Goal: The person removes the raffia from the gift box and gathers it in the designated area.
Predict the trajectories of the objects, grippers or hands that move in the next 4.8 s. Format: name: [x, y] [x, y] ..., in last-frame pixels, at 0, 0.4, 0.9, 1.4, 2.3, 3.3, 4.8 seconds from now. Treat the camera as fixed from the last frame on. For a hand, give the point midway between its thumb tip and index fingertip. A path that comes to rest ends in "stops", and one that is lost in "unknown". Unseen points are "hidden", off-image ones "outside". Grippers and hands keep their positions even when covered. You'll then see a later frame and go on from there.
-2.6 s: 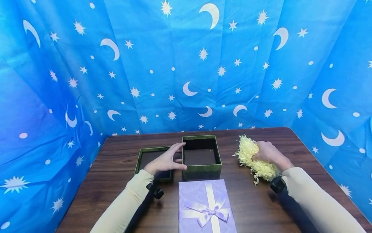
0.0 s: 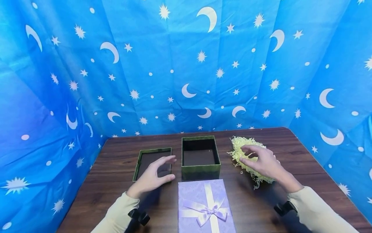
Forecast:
purple box lid with ribbon bow: [205, 208] [205, 208] [205, 208] [205, 208] [205, 208] [205, 207] [203, 186]
left hand: [177, 166] [179, 176] [180, 186] [183, 195] [183, 199] [183, 197] [182, 176]
right hand: [242, 153] [235, 165] [230, 180] [227, 191] [226, 196] [228, 195] [226, 175]

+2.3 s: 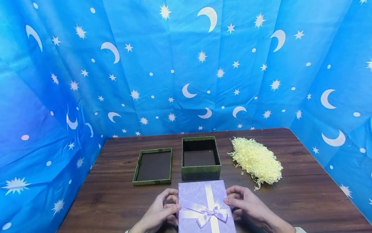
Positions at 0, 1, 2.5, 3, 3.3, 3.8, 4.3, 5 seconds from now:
purple box lid with ribbon bow: [205, 209] [205, 208] [204, 187] [201, 171] [201, 168] [201, 164] [201, 161] [200, 156]
left hand: [183, 200] [183, 198] [182, 177] [181, 162] [181, 159] [181, 157] [180, 153] [179, 153]
right hand: [227, 197] [228, 196] [226, 176] [223, 162] [223, 158] [223, 154] [223, 149] [225, 149]

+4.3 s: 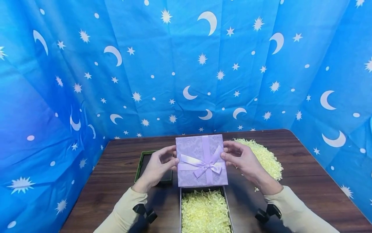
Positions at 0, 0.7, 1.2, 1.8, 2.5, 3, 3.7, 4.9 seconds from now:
left hand: [181, 154] [180, 153] [180, 155] [179, 158] [179, 165] stops
right hand: [223, 150] [226, 149] [227, 153] [227, 158] [226, 166] [228, 164] [228, 152] [226, 159]

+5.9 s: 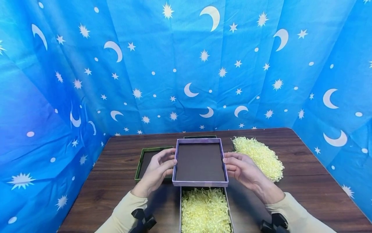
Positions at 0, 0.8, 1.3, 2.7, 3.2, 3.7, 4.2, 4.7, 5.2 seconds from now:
purple box lid with ribbon bow: [200, 162] [181, 165] [165, 175] [144, 193] [142, 198] [141, 201] [141, 203] [141, 205] [142, 207]
left hand: [179, 155] [162, 159] [147, 168] [128, 188] [127, 194] [127, 199] stops
right hand: [224, 159] [207, 163] [191, 172] [168, 183] [165, 190] [165, 195] [163, 195] [164, 197] [164, 202]

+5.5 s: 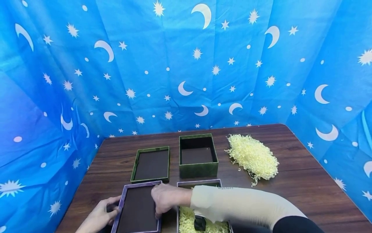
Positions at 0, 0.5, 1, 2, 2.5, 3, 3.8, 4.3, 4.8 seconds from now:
left hand: [123, 205] [124, 205] [123, 206] [126, 191] [137, 186] [153, 184] [174, 190] [180, 191] [182, 193]
right hand: [161, 209] [162, 210] [159, 204] [161, 190] [171, 187] [182, 191] [193, 211] [194, 216] [193, 219]

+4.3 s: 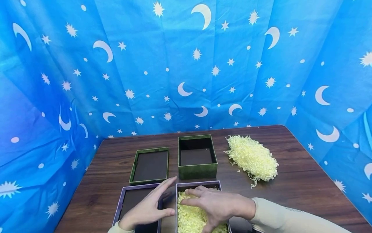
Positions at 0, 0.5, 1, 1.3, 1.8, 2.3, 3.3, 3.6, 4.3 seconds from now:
right hand: [192, 218] [192, 221] [194, 224] [195, 224] [196, 225] [199, 227] [199, 217] [199, 214] [199, 208]

